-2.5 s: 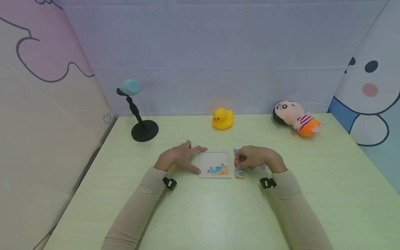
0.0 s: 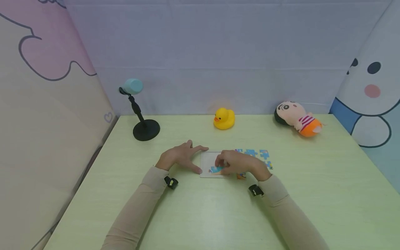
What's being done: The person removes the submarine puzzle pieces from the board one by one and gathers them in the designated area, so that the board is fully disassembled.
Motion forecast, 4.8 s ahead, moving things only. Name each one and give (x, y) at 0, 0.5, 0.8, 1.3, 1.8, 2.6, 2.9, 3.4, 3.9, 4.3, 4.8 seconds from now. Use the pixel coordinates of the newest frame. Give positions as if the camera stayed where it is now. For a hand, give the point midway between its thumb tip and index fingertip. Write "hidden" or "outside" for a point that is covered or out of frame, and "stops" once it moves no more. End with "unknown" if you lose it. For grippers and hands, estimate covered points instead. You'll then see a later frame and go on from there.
blue edge puzzle piece: (215, 170) (215, 170) (215, 170) (215, 171) (216, 170) (219, 170) (222, 170) (225, 168) (229, 169) (237, 170) (245, 171)
right hand: (218, 170) (218, 171) (217, 172) (218, 171) (218, 170) (222, 168) (225, 168) (225, 165) (229, 166) (234, 167) (242, 169)

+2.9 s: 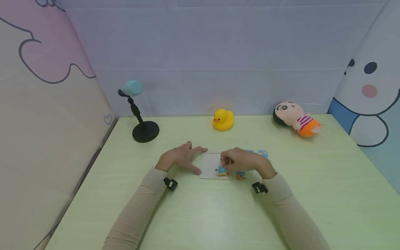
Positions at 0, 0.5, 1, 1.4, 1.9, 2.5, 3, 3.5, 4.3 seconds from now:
blue edge puzzle piece: (221, 170) (224, 169) (228, 169) (236, 171) (244, 172) (251, 174) stops
right hand: (224, 168) (224, 165) (228, 167) (233, 168) (241, 170) (248, 173) (250, 173) (250, 171) (240, 164)

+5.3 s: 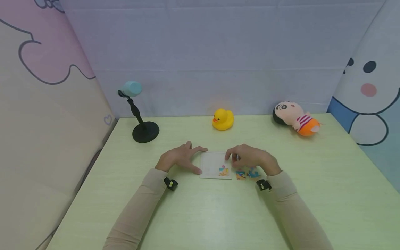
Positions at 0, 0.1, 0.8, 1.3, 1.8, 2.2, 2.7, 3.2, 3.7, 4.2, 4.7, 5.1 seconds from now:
yellow-orange corner puzzle piece: (224, 171) (224, 171) (224, 171) (224, 171) (224, 171) (226, 169) (229, 168) (232, 168) (235, 169) (241, 172) (251, 175) (260, 176)
right hand: (229, 164) (228, 165) (226, 169) (225, 169) (224, 168) (226, 167) (228, 167) (231, 166) (233, 166) (237, 169) (246, 172) (256, 171)

